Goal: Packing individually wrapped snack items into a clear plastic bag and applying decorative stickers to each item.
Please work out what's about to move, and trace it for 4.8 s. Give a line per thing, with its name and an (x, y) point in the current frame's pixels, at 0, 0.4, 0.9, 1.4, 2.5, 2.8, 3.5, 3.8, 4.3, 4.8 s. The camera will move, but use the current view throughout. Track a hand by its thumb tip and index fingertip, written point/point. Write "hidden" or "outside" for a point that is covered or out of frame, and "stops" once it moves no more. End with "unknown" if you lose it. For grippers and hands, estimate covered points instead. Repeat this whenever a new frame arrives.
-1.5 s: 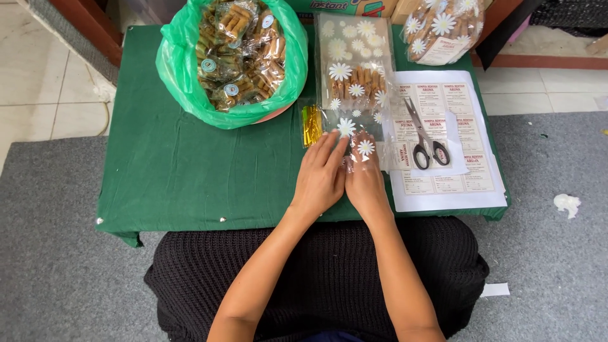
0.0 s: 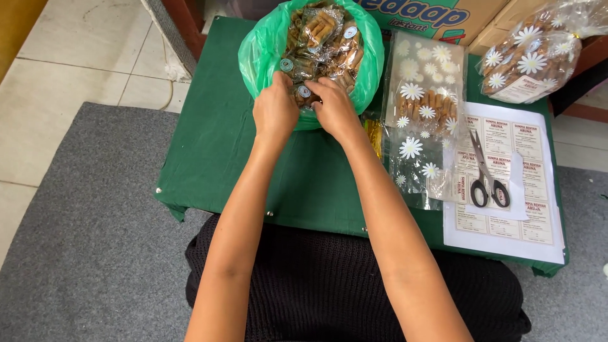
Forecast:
wrapped snack packet with round sticker: hidden hidden hidden (312, 100) (346, 118) (353, 140) (376, 177) (386, 189) (403, 213) (434, 214)
left hand: (291, 99)/(287, 88) (283, 83)/(289, 78) (276, 75)/(282, 68) (272, 85)/(276, 85) (330, 107)/(332, 100) (340, 117)/(346, 127) (377, 151)/(380, 149) (389, 165)/(397, 159) (407, 212)/(416, 210) (405, 205)/(414, 200)
right hand: (315, 104)/(306, 83) (317, 98)/(320, 72) (301, 103)/(309, 85) (325, 99)/(319, 95) (356, 123)/(371, 102) (358, 144)/(365, 130) (400, 183)/(402, 161) (399, 190)/(402, 177) (406, 215)/(420, 206) (452, 222)/(451, 231)

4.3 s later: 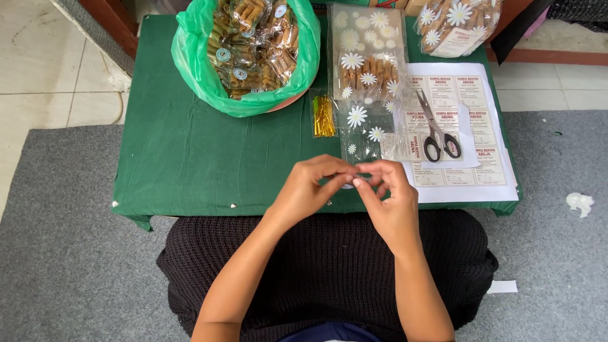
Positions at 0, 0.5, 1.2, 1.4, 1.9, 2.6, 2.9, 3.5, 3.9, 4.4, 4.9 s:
wrapped snack packet with round sticker: (353, 179) (383, 175) (363, 142) (360, 141) (354, 133) (346, 116) (346, 103) stops
left hand: (352, 176)/(359, 172) (353, 170)/(360, 163) (345, 178)/(360, 151) (345, 179)/(361, 153) (358, 178)/(361, 152) (350, 176)/(355, 161) (333, 165)/(342, 151) (254, 95)/(257, 83) (230, 95)/(230, 91) (235, 96)/(223, 75) (226, 78)/(228, 77)
right hand: (355, 180)/(366, 169) (399, 178)/(399, 186) (365, 174)/(365, 152) (360, 168)/(359, 147) (355, 161)/(350, 132) (353, 165)/(343, 134) (350, 174)/(344, 155) (271, 105)/(267, 100) (262, 96)/(269, 82) (267, 92)/(273, 89) (263, 95)/(269, 95)

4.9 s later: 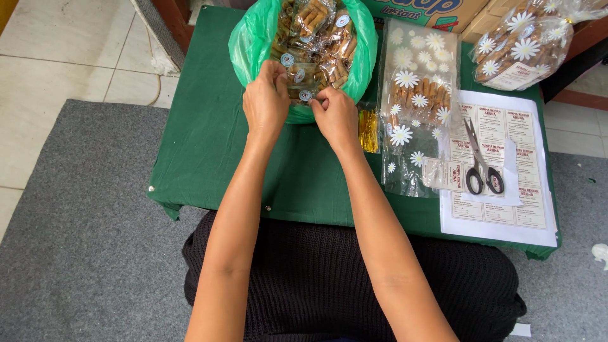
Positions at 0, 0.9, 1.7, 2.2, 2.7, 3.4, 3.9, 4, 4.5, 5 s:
wrapped snack packet with round sticker: hidden (335, 75) (351, 110) (389, 178) (425, 203) (414, 190) (421, 176) (420, 173) (416, 153) (411, 141)
left hand: (281, 79)/(284, 79) (300, 75)/(302, 79) (332, 111)/(341, 102) (383, 178)/(380, 163) (390, 196)/(401, 192) (383, 198)/(407, 176) (402, 199)/(411, 175) (410, 204)/(411, 177) (409, 207)/(414, 175) (413, 187)/(417, 159)
right hand: (312, 101)/(317, 101) (362, 70)/(354, 75) (377, 112)/(372, 107) (405, 189)/(414, 178) (436, 225)/(435, 213) (414, 203)/(420, 207) (411, 200)/(419, 186) (406, 197)/(420, 181) (389, 192)/(402, 165) (392, 175)/(407, 147)

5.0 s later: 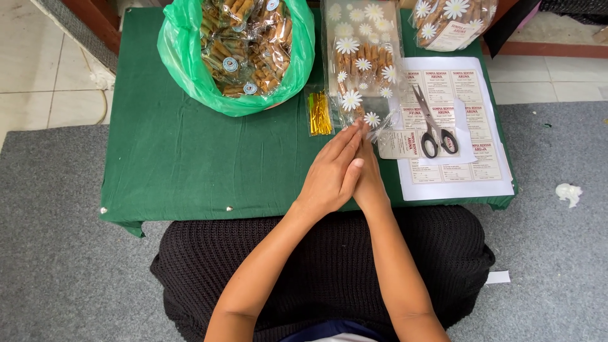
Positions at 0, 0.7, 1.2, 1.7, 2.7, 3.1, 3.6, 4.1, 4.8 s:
clear daisy-print plastic bag: (366, 96) (365, 93) (361, 83) stops
wrapped snack packet with round sticker: (359, 115) (355, 108) (347, 97) (344, 96) hidden hidden hidden hidden hidden
wrapped snack packet with round sticker: hidden hidden hidden hidden hidden (268, 74) (267, 72) (289, 91) (235, 59)
left hand: (362, 161)/(362, 132) (359, 159)/(356, 133) (358, 149)/(355, 123) (356, 151)/(353, 124) (285, 108)/(290, 96) (270, 91)/(271, 80) (240, 67)/(248, 58) (267, 81)/(266, 78) (213, 48)/(216, 44)
right hand: (347, 152)/(357, 122) (343, 120)/(350, 106) (334, 105)/(347, 88) (331, 110)/(341, 88) (305, 111)/(307, 110) (285, 87)/(279, 77) (282, 81)/(284, 65) (302, 99)/(301, 88) (266, 84)/(268, 66)

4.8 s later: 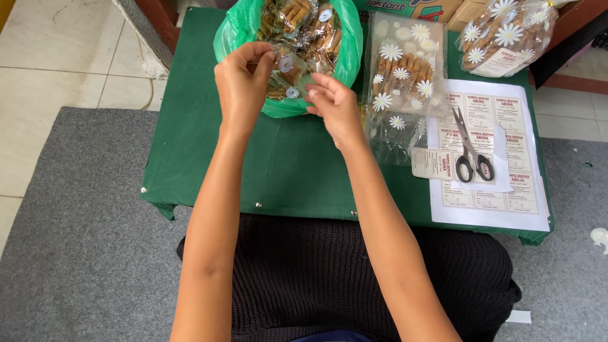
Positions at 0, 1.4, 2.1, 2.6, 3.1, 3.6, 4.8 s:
wrapped snack packet with round sticker: (286, 93) (305, 85) (318, 82) (315, 80) (298, 69) (279, 65) hidden
left hand: (270, 54)/(273, 51) (257, 74)/(256, 72) (270, 87)/(260, 88) (297, 95)/(308, 64) (294, 77)/(296, 54) (265, 63)/(276, 49) (273, 99)/(272, 101)
right hand: (311, 92)/(314, 75) (307, 91)/(311, 77) (322, 69)/(319, 81) (320, 73)/(317, 90) (319, 73)/(314, 73) (287, 87)/(282, 69) (293, 65)/(299, 67)

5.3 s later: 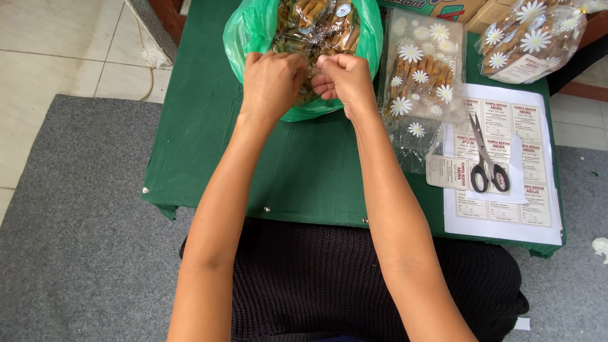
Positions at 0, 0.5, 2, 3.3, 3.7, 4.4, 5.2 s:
wrapped snack packet with round sticker: (313, 74) (319, 75) (327, 64) (329, 76) (329, 73) (309, 72) (305, 83)
left hand: (297, 71)/(301, 73) (305, 94)/(303, 80) (292, 99)/(303, 97) (306, 87)/(310, 66) (328, 75)/(330, 69) (293, 64)/(300, 68) (281, 76)/(287, 87)
right hand: (321, 57)/(318, 65) (326, 68)/(313, 67) (329, 80)/(329, 75) (340, 69)/(341, 64) (336, 59)/(336, 70) (312, 71)/(306, 53) (325, 84)/(299, 78)

